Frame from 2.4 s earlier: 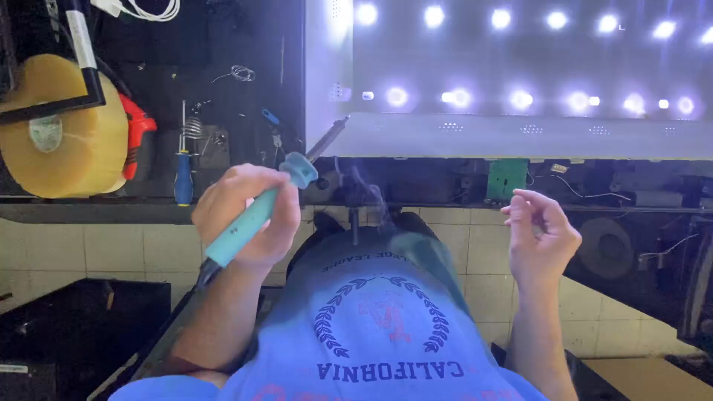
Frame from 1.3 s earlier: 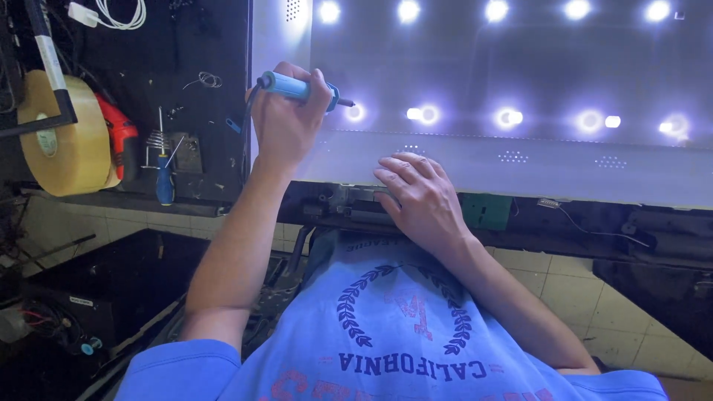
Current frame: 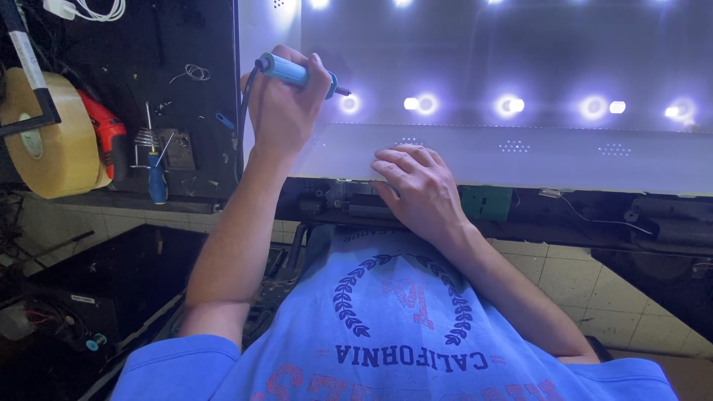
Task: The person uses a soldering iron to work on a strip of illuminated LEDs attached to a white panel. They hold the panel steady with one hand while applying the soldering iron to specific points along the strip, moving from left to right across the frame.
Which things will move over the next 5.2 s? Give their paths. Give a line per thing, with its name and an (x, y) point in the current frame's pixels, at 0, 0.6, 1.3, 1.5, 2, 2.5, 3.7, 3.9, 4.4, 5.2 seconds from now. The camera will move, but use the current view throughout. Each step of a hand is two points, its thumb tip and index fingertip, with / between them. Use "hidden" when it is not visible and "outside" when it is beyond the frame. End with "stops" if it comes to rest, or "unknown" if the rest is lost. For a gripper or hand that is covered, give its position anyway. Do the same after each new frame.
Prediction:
light blue soldering iron: (303, 77) (306, 70) (307, 68) (307, 67) (305, 67) (305, 66) (303, 63) (304, 62) (306, 61) (313, 70)
left hand: (319, 58)/(313, 76) (322, 52)/(313, 73) (323, 52)/(316, 70) (323, 53)/(315, 70) (325, 51)/(316, 66) (323, 51)/(317, 66) (319, 47)/(316, 62) (319, 47)/(318, 66) (322, 47)/(317, 65) (326, 52)/(319, 76)

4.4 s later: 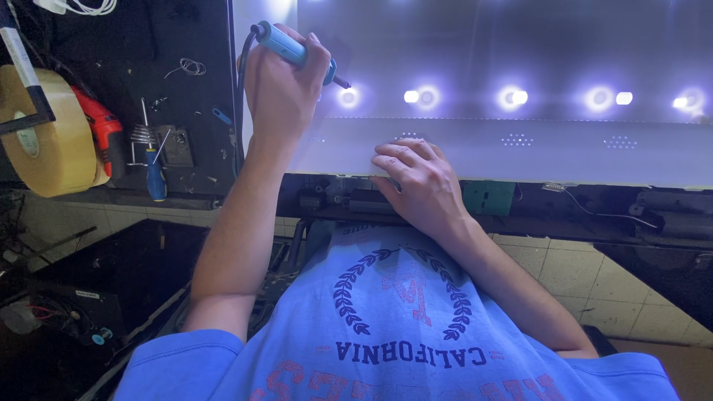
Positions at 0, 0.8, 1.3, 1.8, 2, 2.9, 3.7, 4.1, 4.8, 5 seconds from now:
light blue soldering iron: (302, 55) (309, 64) (294, 65) (300, 64) (302, 65) (310, 69) (312, 72) stops
left hand: (318, 40)/(314, 58) (323, 45)/(316, 70) (309, 43)/(307, 63) (319, 46)/(312, 63) (321, 49)/(312, 63) (326, 49)/(319, 70) (330, 54)/(322, 70) stops

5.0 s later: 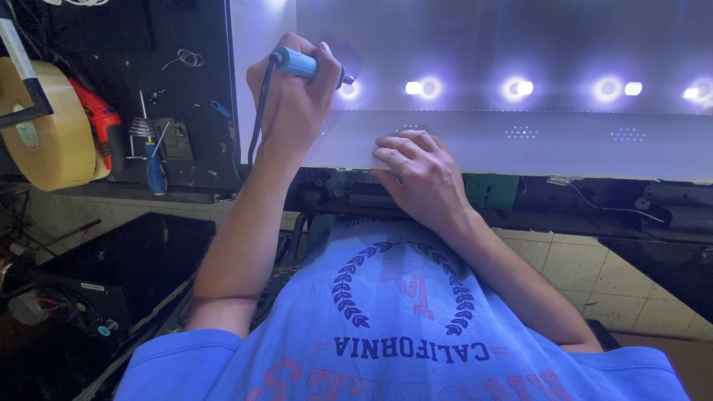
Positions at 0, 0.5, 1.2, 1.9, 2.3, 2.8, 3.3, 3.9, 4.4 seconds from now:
light blue soldering iron: (312, 67) (316, 76) (302, 70) (312, 75) (312, 76) (313, 77) stops
left hand: (333, 48)/(325, 61) (336, 56)/(334, 75) (322, 50)/(313, 61) (333, 55)/(325, 68) (333, 56)/(325, 71) (331, 56)/(324, 76) (334, 59)/(326, 71) (335, 60)/(328, 75) (332, 63)/(326, 79)

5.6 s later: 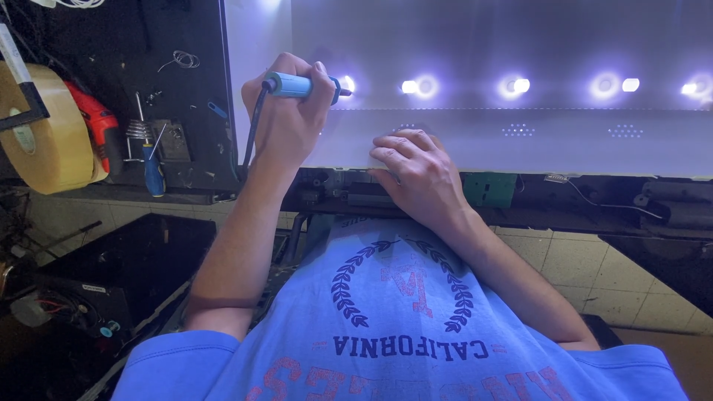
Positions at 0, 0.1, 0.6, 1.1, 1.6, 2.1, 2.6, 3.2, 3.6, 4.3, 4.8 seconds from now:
light blue soldering iron: (306, 87) (306, 87) (305, 87) (302, 88) (299, 90) (297, 90) (295, 89) (293, 89) (292, 88) (284, 83) (282, 84)
left hand: (327, 66)/(318, 84) (324, 66)/(317, 85) (321, 66)/(313, 87) (319, 68)/(311, 88) (316, 67)/(309, 89) (312, 70)/(307, 88) (311, 69)/(305, 89) (307, 68)/(301, 91) (308, 66)/(302, 85) (302, 62)/(294, 83) (298, 64)/(293, 86)

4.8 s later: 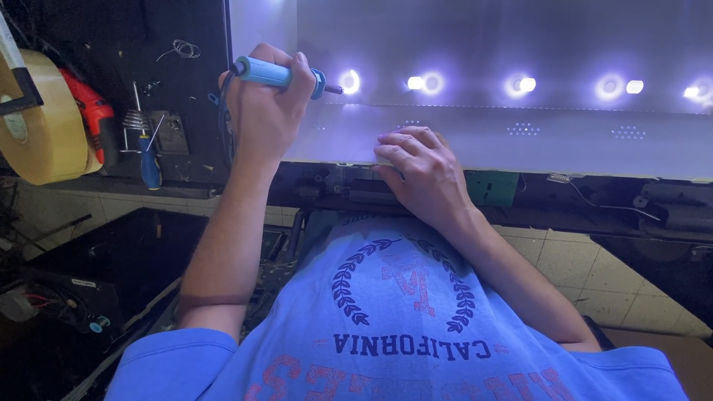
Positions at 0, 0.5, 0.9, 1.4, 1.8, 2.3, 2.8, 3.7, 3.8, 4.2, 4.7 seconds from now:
light blue soldering iron: (287, 77) (288, 74) (293, 75) (289, 70) (285, 66) (288, 62) (288, 60) (289, 56) stops
left hand: (304, 57)/(299, 79) (304, 55)/(299, 75) (312, 54)/(303, 75) (305, 50)/(298, 72) (304, 47)/(297, 67) (308, 43)/(301, 64) (310, 42)/(302, 60) (310, 40)/(303, 57) (309, 38)/(302, 58) (311, 37)/(305, 54) (313, 34)/(306, 54)

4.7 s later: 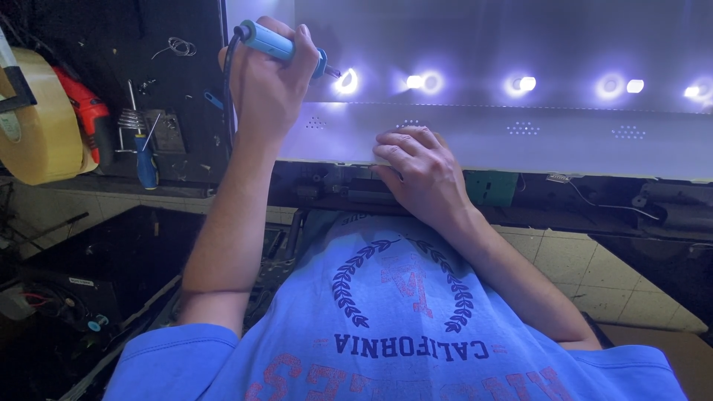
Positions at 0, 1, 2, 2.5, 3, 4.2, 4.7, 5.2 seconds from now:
light blue soldering iron: (290, 50) (294, 46) (299, 42) (292, 41) (183, 96) (18, 316) (198, 333) (393, 266)
small round LED lens: (348, 80) (348, 80) (347, 80) (210, 90) (210, 90) (210, 90) (210, 90) hidden
left hand: (310, 32)/(304, 53) (316, 32)/(309, 40) (321, 29)/(312, 37) (310, 21)/(306, 42) (167, 65)/(185, 94) outside (220, 338)/(192, 326) (409, 255)/(390, 263)
right hand: (373, 162)/(376, 151) (373, 161)/(376, 151) (374, 163)/(376, 152) (371, 166)/(376, 153) (363, 128)/(370, 103) (183, 20)/(168, 2) (436, 179)/(445, 164) (457, 187)/(455, 167)

